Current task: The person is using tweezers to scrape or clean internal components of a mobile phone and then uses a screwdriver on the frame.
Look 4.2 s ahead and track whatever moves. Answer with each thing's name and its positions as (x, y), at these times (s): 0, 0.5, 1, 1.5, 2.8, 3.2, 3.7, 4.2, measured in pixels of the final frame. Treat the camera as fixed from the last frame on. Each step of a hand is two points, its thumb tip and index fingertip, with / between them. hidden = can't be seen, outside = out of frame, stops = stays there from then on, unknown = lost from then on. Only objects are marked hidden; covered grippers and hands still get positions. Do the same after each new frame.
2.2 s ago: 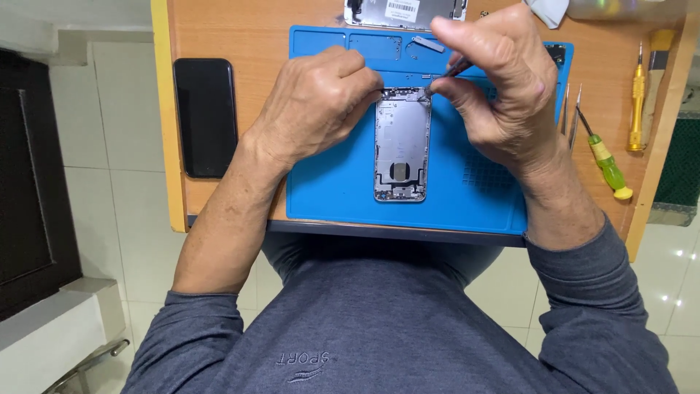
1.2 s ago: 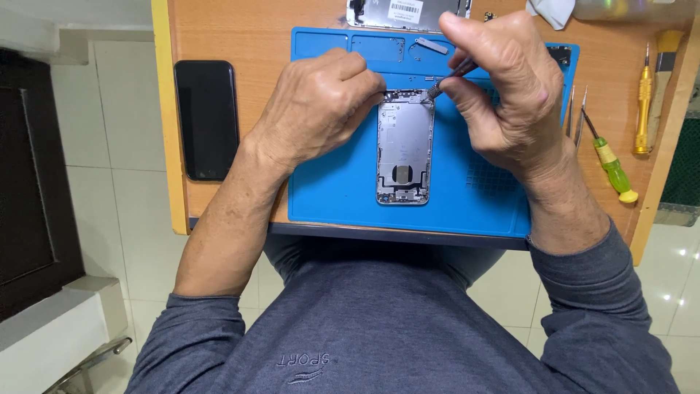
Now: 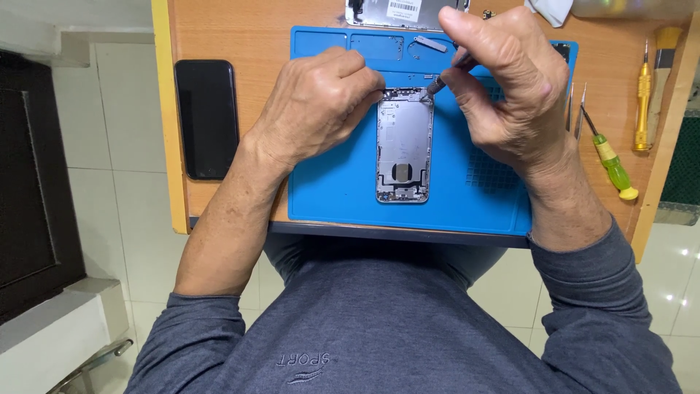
right hand: (450, 59)/(452, 20) (454, 59)/(457, 12) (450, 61)/(458, 17) (460, 57)/(471, 11) (455, 57)/(462, 22) (450, 61)/(458, 32) (447, 61)/(449, 31) (434, 80)/(447, 26)

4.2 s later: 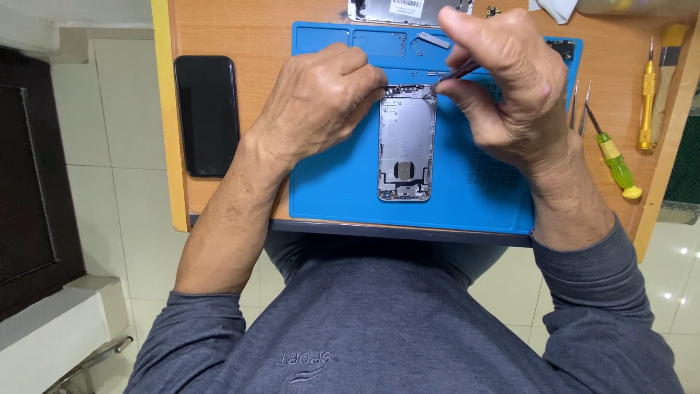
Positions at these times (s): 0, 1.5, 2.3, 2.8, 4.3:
copper precision screwdriver: (462, 70) (462, 67) (465, 63) (473, 60) (448, 55)
left hand: (382, 82)/(372, 81) (382, 82)/(371, 80) (381, 82)/(371, 80) (381, 81)/(371, 81) (378, 65)/(381, 48)
right hand: (438, 77)/(451, 21) (450, 62)/(453, 25) (455, 59)/(461, 12) (462, 54)/(470, 6) (451, 50)/(448, 24)

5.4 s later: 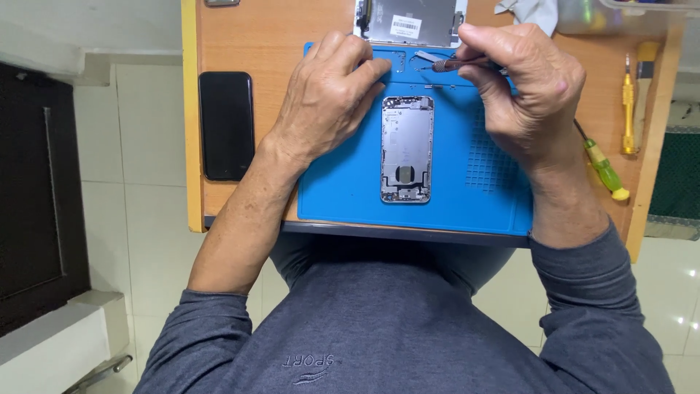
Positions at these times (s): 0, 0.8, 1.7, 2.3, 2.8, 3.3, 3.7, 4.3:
copper precision screwdriver: (464, 63) (521, 137) (498, 122) stops
green and yellow screwdriver: (599, 161) (599, 161) (603, 153) (613, 110) (602, 109) stops
metal tweezers: (565, 123) (565, 123) (565, 123) (565, 123) (565, 123) (571, 136) (526, 152) (451, 129)
left hand: (380, 76)/(382, 61) (475, 297)/(456, 292) (463, 266)/(445, 266) (471, 274)/(449, 270) (473, 285)/(453, 274) stops
right hand: (460, 59)/(463, 32) (522, 143)/(527, 153) (603, 168)/(624, 158) (597, 150)/(616, 145) (567, 145)/(585, 134) (581, 157)/(586, 149) (516, 155)/(533, 146) (451, 135)/(457, 128)

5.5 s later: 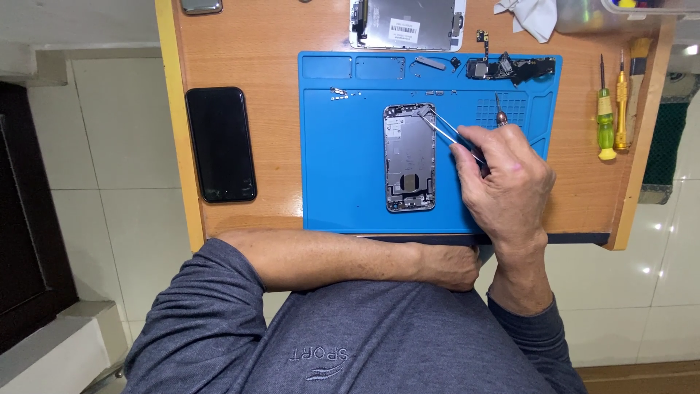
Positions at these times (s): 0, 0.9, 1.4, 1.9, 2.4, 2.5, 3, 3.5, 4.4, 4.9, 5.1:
metal tweezers: (464, 146) (460, 149) (457, 147) (462, 148) (458, 150) (458, 150) (456, 146) (456, 147) (448, 146) (492, 125) (512, 112)
small metal bracket: (424, 112) (415, 118) (418, 116) (412, 115) (412, 115) (412, 115) (412, 115) (412, 115) (405, 114) (459, 90) (478, 76)
right hand: (455, 140)/(457, 129) (452, 147)/(452, 137) (451, 142)/(449, 134) (456, 144)/(455, 136) (446, 143)/(448, 133) (445, 144)/(446, 134) (447, 141)/(448, 132) (449, 143)/(450, 133) (444, 139)/(438, 133) (496, 124)/(493, 116) (508, 110)/(517, 98)

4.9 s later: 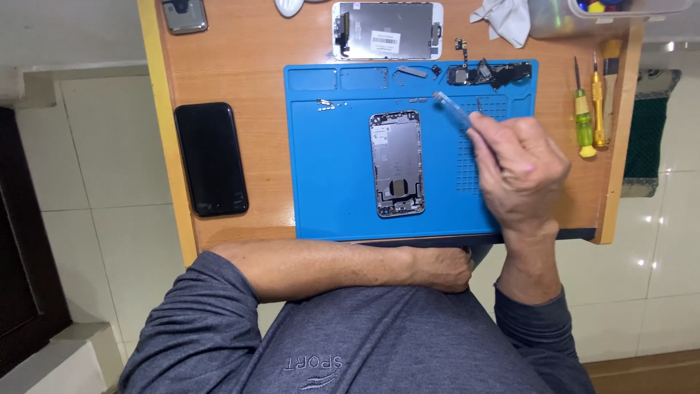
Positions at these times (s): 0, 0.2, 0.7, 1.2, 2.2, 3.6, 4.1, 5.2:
metal tweezers: (472, 128) (491, 115) (488, 119) (480, 168) (459, 166) (479, 218) (476, 217) (487, 217)
small metal bracket: (439, 96) (456, 82) (447, 81) stops
left hand: (463, 273)/(451, 271) (465, 278)/(453, 268) (466, 280)/(453, 268) (468, 277)/(455, 269) (468, 270)/(458, 268) (366, 203)/(372, 198) (367, 187)/(380, 192) (407, 184)/(406, 193)
right hand: (476, 127)/(473, 120) (487, 113)/(495, 101) (485, 116)/(493, 103) (477, 168)/(483, 156) (465, 184)/(453, 170) (454, 208)/(454, 192) (448, 209)/(452, 189) (458, 203)/(462, 185)

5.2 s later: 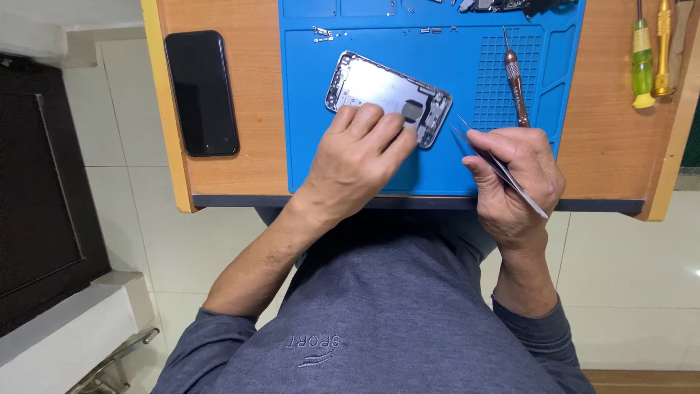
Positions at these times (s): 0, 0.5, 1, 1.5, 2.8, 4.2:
metal tweezers: (500, 170) (505, 163) (500, 116) (509, 111) (511, 110) (509, 116)
open silver phone frame: (388, 100) (392, 100) (391, 102) (392, 101) (370, 102) (370, 102)
left hand: (407, 126)/(405, 137) (410, 132)/(414, 120) (366, 131)/(348, 75) (365, 132)/(348, 79) (229, 170)/(205, 150) (494, 258)/(481, 260)
right hand: (466, 152)/(473, 131) (474, 150)/(488, 132) (463, 101)/(472, 89) (476, 98)/(482, 91) (468, 102)/(481, 96) (468, 106)/(474, 105)

